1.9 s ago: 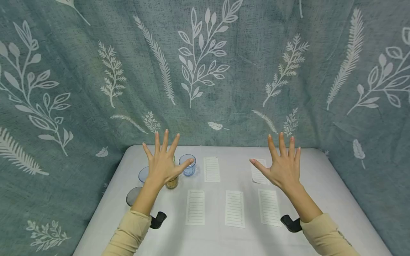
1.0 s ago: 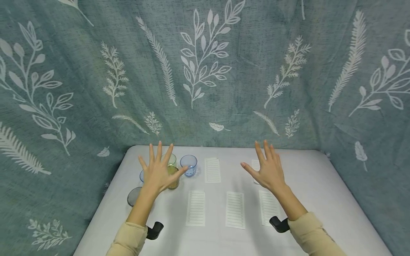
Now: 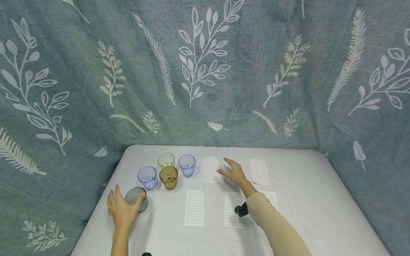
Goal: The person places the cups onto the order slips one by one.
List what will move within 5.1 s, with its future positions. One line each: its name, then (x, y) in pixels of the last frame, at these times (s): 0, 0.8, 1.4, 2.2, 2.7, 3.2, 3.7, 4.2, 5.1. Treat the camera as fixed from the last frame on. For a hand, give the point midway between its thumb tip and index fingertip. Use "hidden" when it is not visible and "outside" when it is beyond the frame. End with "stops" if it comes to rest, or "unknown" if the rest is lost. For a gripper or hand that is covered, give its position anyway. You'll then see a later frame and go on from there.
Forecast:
gray glass cup: (137, 198) (137, 198) (137, 198) (136, 199) (133, 187) (141, 175) (152, 169) (165, 165) (191, 160)
left hand: (138, 188) (143, 192) (142, 194) (142, 197) (139, 185) (147, 174) (157, 167) (170, 164) (194, 158)
right hand: (225, 163) (222, 169) (219, 168) (219, 172) (219, 172) unknown

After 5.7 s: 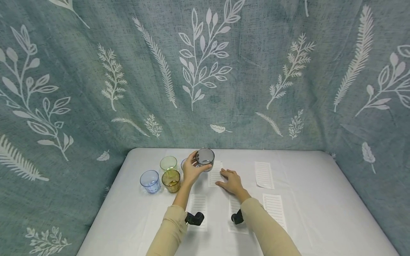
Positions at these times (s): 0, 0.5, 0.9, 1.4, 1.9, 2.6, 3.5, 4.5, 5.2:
gray glass cup: (205, 159) (211, 158) (214, 159) (214, 161) stops
left hand: (209, 156) (215, 154) (217, 156) (218, 158) (218, 159) (218, 156) (170, 165) (156, 180) (154, 180)
right hand: (223, 175) (222, 175) (223, 175) (222, 175) (222, 176) (223, 176) (263, 171) (274, 181) (272, 182)

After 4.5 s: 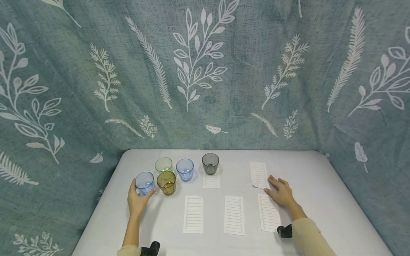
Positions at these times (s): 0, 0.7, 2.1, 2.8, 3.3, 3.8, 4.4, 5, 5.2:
blue glass cup: (145, 183) (145, 183) (141, 180) (149, 169) (160, 164) (176, 161) (195, 159) (213, 159) (217, 158)
left hand: (151, 182) (149, 182) (146, 178) (153, 167) (164, 162) (179, 159) (197, 156) (215, 156) (220, 154)

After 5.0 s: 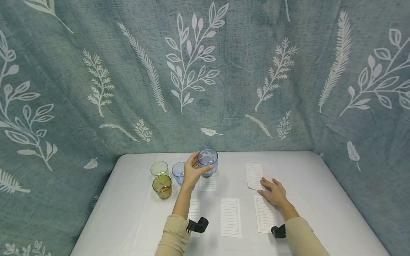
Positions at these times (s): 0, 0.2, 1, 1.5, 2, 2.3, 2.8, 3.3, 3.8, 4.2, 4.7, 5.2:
blue glass cup: (208, 161) (212, 160) (233, 164) (235, 168) (239, 167) (244, 168) (246, 171) (250, 169) (256, 170) stops
left hand: (210, 158) (215, 156) (235, 160) (237, 163) (241, 162) (246, 163) (248, 166) (251, 167) (254, 167) (253, 168) (234, 167) (193, 178)

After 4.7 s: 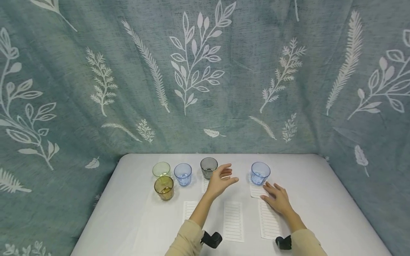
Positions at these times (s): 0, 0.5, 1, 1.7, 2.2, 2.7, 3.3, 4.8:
left hand: (238, 169) (196, 180) (155, 186) (155, 188) (167, 186) stops
right hand: (265, 188) (265, 189) (265, 188) (256, 194) (219, 211) (202, 222) stops

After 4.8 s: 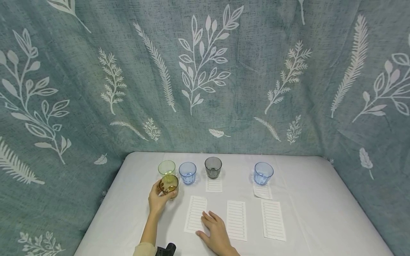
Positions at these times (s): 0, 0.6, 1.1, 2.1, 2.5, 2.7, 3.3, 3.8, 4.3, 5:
amber glass cup: (169, 186) (173, 187) (180, 190) (193, 199) (196, 202) stops
left hand: (174, 183) (177, 183) (184, 187) (197, 195) (199, 198) (199, 198) (201, 200) (202, 201) (201, 201) (172, 175)
right hand: (204, 221) (205, 220) (204, 220) (204, 220) (204, 221) (204, 220) (204, 220) (205, 220) (205, 220) (233, 215)

